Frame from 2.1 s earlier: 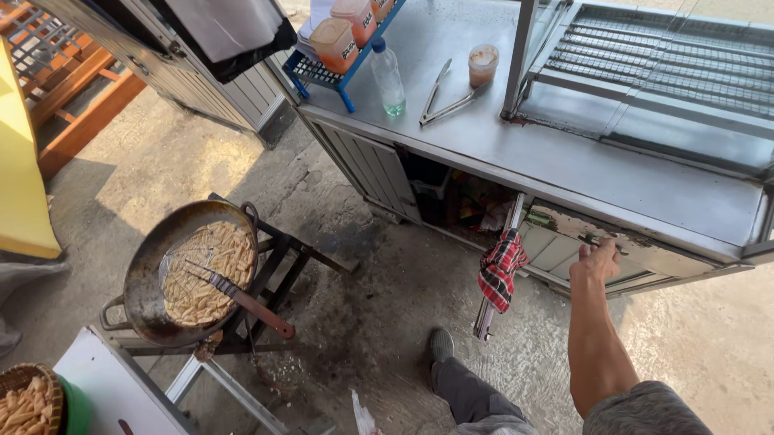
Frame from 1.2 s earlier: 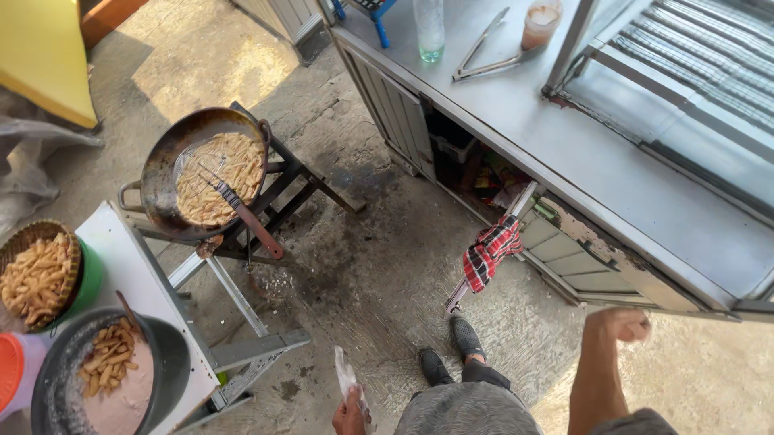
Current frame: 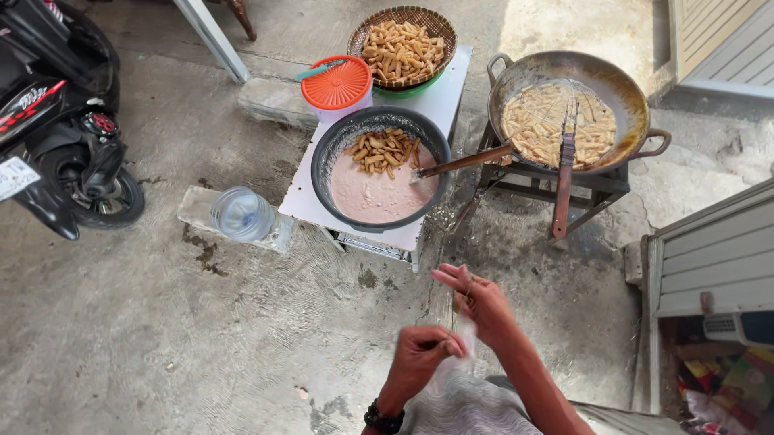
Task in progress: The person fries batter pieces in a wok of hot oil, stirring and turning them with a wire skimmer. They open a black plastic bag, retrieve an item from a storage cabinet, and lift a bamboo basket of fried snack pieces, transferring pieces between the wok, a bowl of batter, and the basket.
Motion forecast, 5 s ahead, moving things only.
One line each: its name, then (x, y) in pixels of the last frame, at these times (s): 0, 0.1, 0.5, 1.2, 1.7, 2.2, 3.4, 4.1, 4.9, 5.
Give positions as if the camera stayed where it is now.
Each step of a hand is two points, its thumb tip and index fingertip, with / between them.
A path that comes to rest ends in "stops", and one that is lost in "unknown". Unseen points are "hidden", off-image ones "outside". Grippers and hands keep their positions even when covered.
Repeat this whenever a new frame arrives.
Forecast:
wire skimmer with wooden handle: (567, 147) (567, 147) (567, 147) (567, 147) (567, 147) (567, 147) (620, 147) (547, 148) (545, 165) (530, 151)
wooden-handled spatula: (463, 162) (463, 162) (463, 162) (451, 157) (335, 91) (297, 116) stops
small clear plastic bag: (463, 344) (436, 343) (397, 308) (342, 259) (324, 247) (304, 225) hidden hidden hidden hidden
left hand: (458, 343)/(459, 351) (452, 334)/(445, 352) (506, 339)/(513, 336) (325, 238)/(326, 243) (305, 237)/(306, 247) (297, 231)/(292, 225) (298, 201)/(310, 218) (298, 205)/(309, 222) stops
right hand: (465, 268)/(442, 268) (499, 247)/(463, 237) (562, 215)/(527, 208) (476, 153)/(468, 149) (331, 83)/(341, 85) (404, 126)/(410, 107) (576, 201)/(584, 205) (508, 223)/(527, 211) (513, 196)/(516, 197) (506, 184)/(506, 184)

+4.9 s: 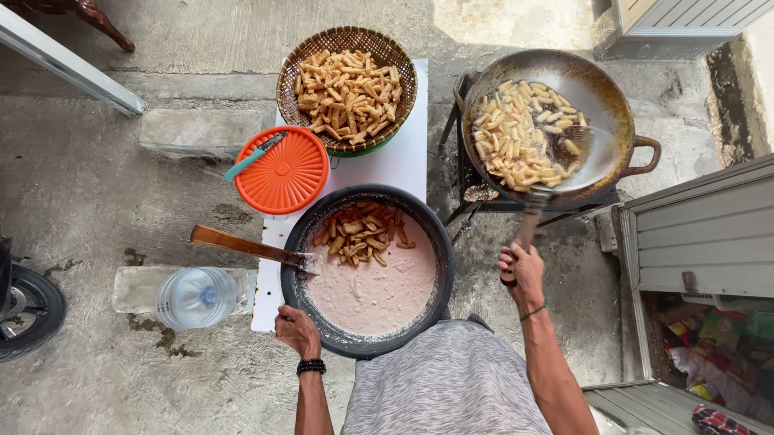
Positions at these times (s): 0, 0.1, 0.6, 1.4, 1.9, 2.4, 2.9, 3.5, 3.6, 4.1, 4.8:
wire skimmer with wooden handle: (538, 197) (521, 185) (531, 176) (541, 171) (548, 178) (601, 195) (537, 164) (599, 178) (605, 182) (540, 178) (544, 169)
left hand: (280, 304)/(295, 319) (282, 303)/(292, 318) (278, 301)/(297, 319) (288, 292)/(297, 297) stops
right hand: (512, 240)/(515, 238) (504, 231)/(503, 228) (511, 274)/(531, 251) (525, 217)/(525, 212) (536, 278)/(552, 254) (553, 258)/(561, 251) (521, 244)/(527, 226) (564, 267)/(579, 247) (566, 266)/(573, 254) (515, 261)/(520, 243) (517, 272)/(536, 251)

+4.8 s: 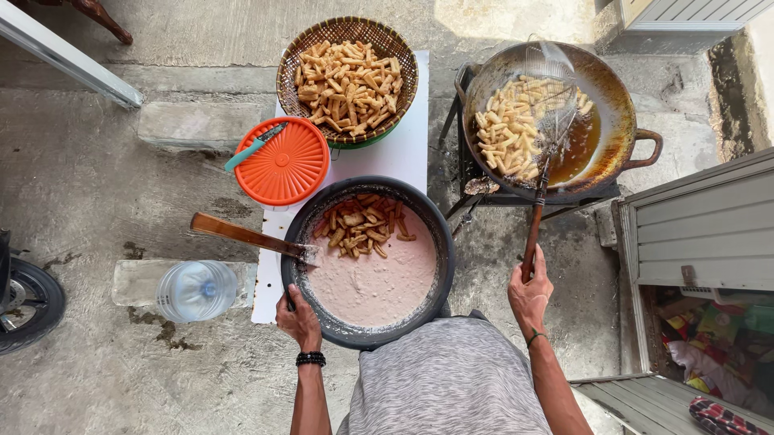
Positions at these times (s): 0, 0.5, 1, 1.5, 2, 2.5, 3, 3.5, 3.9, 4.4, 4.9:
wire skimmer with wooden handle: (545, 161) (583, 176) (588, 175) (587, 180) (560, 163) (587, 131) (551, 160) (542, 168) stops
dark gray bowl of batter: (368, 262) (368, 261) (367, 262) (366, 263) (368, 262) (370, 261) (374, 261) (374, 261) (374, 261) (374, 261) (391, 262)
small clear plastic bag: hidden hidden hidden hidden hidden hidden (270, 279) (273, 196) (259, 173) (255, 186) (337, 315)
left hand: (290, 284)/(296, 290) (288, 284)/(294, 291) (286, 284)/(292, 290) (285, 284)/(289, 289) (285, 283)/(289, 288) (287, 285)/(284, 288) (261, 288)/(275, 282) (277, 181)/(283, 191) (268, 167)/(271, 180) (250, 188)/(270, 203) (317, 278)/(324, 297)
right hand: (517, 264)/(536, 244) (536, 252)/(548, 234) (543, 258)/(559, 239) (538, 265)/(552, 248) (531, 223)/(532, 213) (548, 224)/(563, 207) (524, 228)/(553, 216) (352, 158)/(358, 141) (347, 161)/(350, 152) (371, 174)/(385, 153) (483, 284)/(494, 275)

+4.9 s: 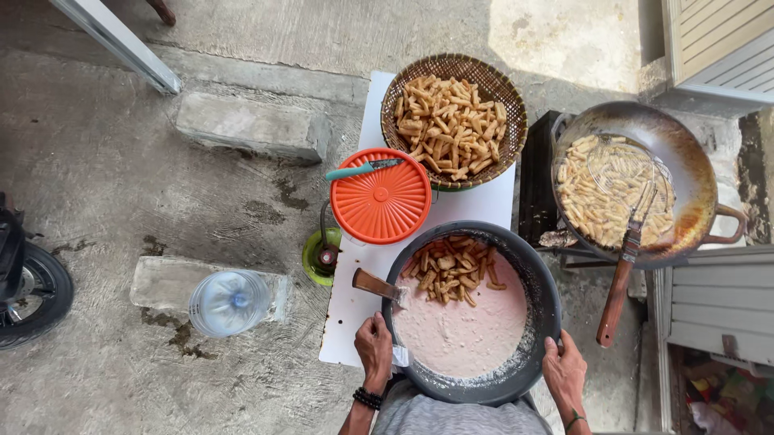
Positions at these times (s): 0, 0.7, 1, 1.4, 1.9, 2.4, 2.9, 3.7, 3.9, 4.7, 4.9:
wire skimmer with wooden handle: (633, 237) (633, 237) (638, 231) (634, 229) (622, 214) (617, 223) (607, 242) (620, 241) (645, 235) (619, 213) (630, 223)
dark gray bowl of batter: (470, 312) (475, 286) (465, 286) (451, 285) (451, 284) (460, 282) (459, 281) (451, 281) stops
small clear plastic bag: (398, 355) (393, 311) hidden hidden hidden (377, 300) (377, 300) (369, 303) stops
left hand: (378, 314)/(383, 334) (370, 283)/(379, 293) (359, 286)/(367, 299) (345, 286)/(352, 301) (344, 286)/(355, 304) (352, 280)/(364, 294) (350, 280)/(363, 298) (342, 282)/(352, 298) stops
right hand: (550, 340)/(558, 329) (543, 298)/(549, 286) (588, 302)/(628, 296) (595, 296)/(612, 297) (595, 287)/(583, 281) (584, 286)/(578, 283) (586, 340)/(583, 333) (592, 315)/(584, 308) (601, 311)/(595, 303) (586, 289)/(578, 284) (595, 308)/(591, 298)

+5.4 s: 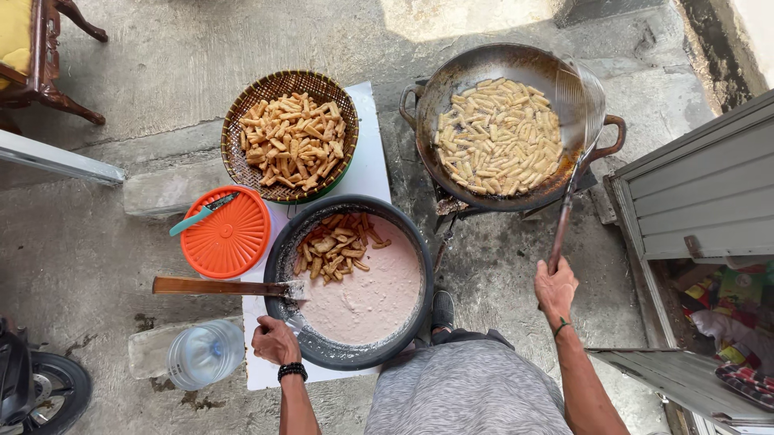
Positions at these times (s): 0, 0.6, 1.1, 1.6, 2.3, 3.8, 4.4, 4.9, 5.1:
wire skimmer with wooden handle: (578, 166) (522, 177) (587, 155) (510, 174) (585, 162) (549, 169) (542, 157) (561, 160) (562, 152)
right hand: (539, 258)/(545, 264) (513, 286)/(524, 272) (555, 249)/(567, 248) (511, 263)/(512, 257) (560, 271)/(573, 260) (535, 265)/(543, 261) (527, 237)/(526, 242) (520, 253)/(524, 259) (526, 246)/(531, 254)

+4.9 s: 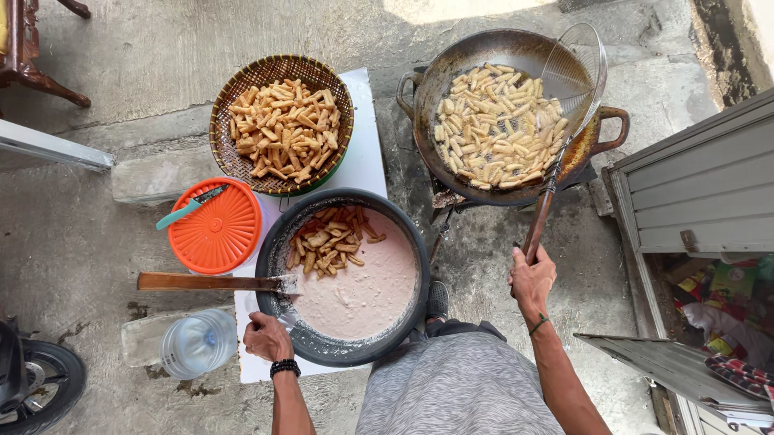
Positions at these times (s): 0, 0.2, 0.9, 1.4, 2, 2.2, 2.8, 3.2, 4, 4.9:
wire skimmer with wooden handle: (561, 155) (562, 146) (573, 152) (525, 162) (510, 165) (512, 171) (512, 192) (514, 184) (506, 182) (489, 194)
small clear plastic bag: (285, 323) (284, 322) (285, 322) (287, 323) (285, 325) (284, 325) (280, 313) (290, 325) (314, 319) (502, 298)
left hand: (250, 311)/(269, 321) (248, 310)/(267, 320) (250, 310)/(269, 321) (250, 310)/(269, 319) (248, 313)/(267, 322) (247, 315)/(264, 325) (259, 325)/(276, 343) (289, 329)/(298, 336) (308, 311)/(301, 301) (504, 261)/(504, 255)
right hand: (517, 248)/(520, 254) (523, 241)/(528, 249) (536, 258)/(545, 252) (516, 231)/(514, 235) (516, 242)/(509, 232) (519, 257)/(512, 245) (516, 278)/(509, 264) (515, 257)/(510, 249) (510, 258)/(502, 247) (518, 270)/(517, 273)

